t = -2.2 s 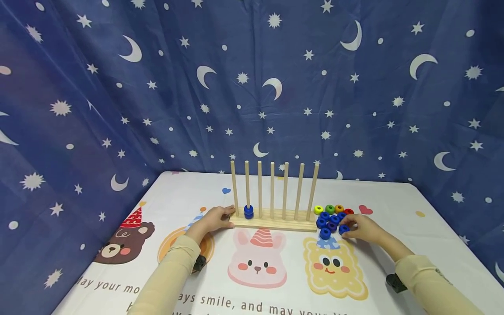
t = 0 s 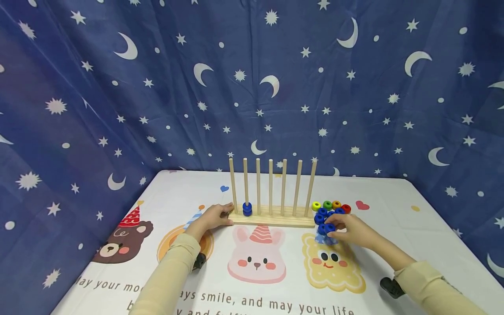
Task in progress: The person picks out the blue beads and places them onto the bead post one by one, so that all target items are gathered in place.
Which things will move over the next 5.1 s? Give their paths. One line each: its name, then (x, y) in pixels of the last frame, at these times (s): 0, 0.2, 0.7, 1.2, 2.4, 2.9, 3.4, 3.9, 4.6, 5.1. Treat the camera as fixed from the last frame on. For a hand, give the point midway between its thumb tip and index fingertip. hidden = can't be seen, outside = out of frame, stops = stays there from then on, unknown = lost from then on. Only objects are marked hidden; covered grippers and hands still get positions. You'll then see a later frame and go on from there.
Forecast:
blue ring bead: (330, 228) (324, 229) (310, 230) (297, 227) (276, 212) (267, 204) (258, 194) (254, 182) (250, 166) (248, 160)
right hand: (325, 231) (319, 231) (306, 231) (293, 228) (272, 213) (263, 204) (255, 193) (251, 181) (247, 167) (245, 161)

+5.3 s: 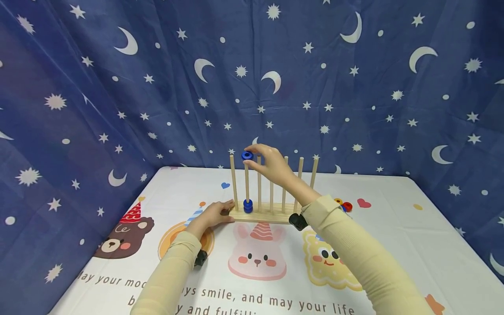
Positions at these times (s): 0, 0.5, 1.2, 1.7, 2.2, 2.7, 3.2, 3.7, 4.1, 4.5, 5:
blue ring bead: (247, 156) (247, 153) (246, 152) (246, 152) (245, 153) (245, 153) (248, 199) stops
right hand: (244, 157) (243, 154) (242, 153) (242, 153) (242, 153) (242, 155) (242, 155) (243, 155) (246, 155) (250, 157) (256, 159)

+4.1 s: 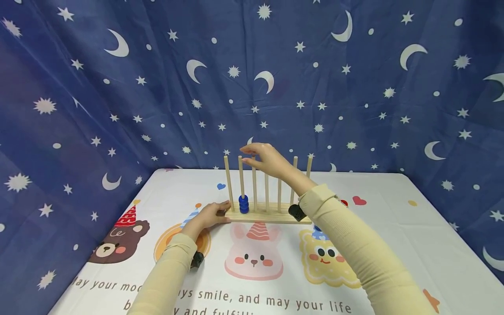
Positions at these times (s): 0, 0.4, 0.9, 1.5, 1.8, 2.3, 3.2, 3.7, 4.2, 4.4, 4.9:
right hand: (240, 156) (244, 158) (250, 159) (260, 163) (270, 167) (290, 173) (318, 191) (333, 198) (335, 205) (335, 207) (336, 209)

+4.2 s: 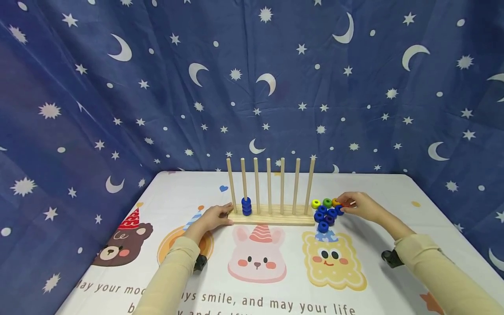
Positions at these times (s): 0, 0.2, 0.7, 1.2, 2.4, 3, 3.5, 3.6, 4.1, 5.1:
blue ring bead: (339, 210) (339, 210) (339, 210) (341, 213) (342, 209) (343, 205) (331, 207) (328, 209) (318, 214) (296, 217)
right hand: (338, 207) (338, 209) (339, 211) (340, 215) (341, 210) (340, 206) (329, 208) (325, 209) (316, 215) (294, 217)

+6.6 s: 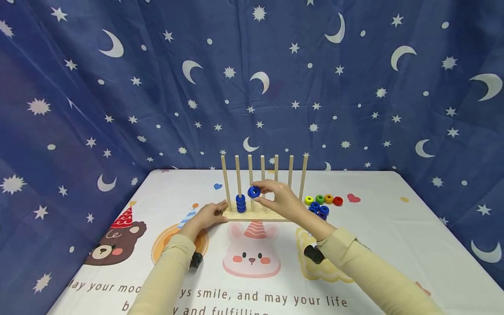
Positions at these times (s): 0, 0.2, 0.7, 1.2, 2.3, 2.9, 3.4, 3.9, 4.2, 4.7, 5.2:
blue ring bead: (254, 192) (250, 189) (242, 180) (237, 168) (233, 152) (236, 151) (237, 153) (237, 154) (236, 154) (237, 154) (240, 194)
right hand: (253, 192) (249, 189) (241, 180) (236, 168) (230, 152) (234, 151) stops

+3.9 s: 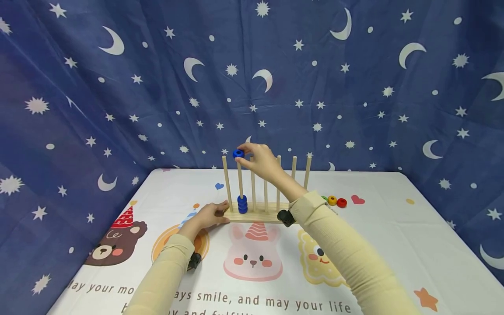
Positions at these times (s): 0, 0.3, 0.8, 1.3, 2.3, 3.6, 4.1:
blue ring bead: (239, 154) (238, 154) (238, 153) (242, 194) stops
right hand: (235, 154) (235, 155) (235, 154) (236, 154) (241, 151) (265, 172) (280, 183)

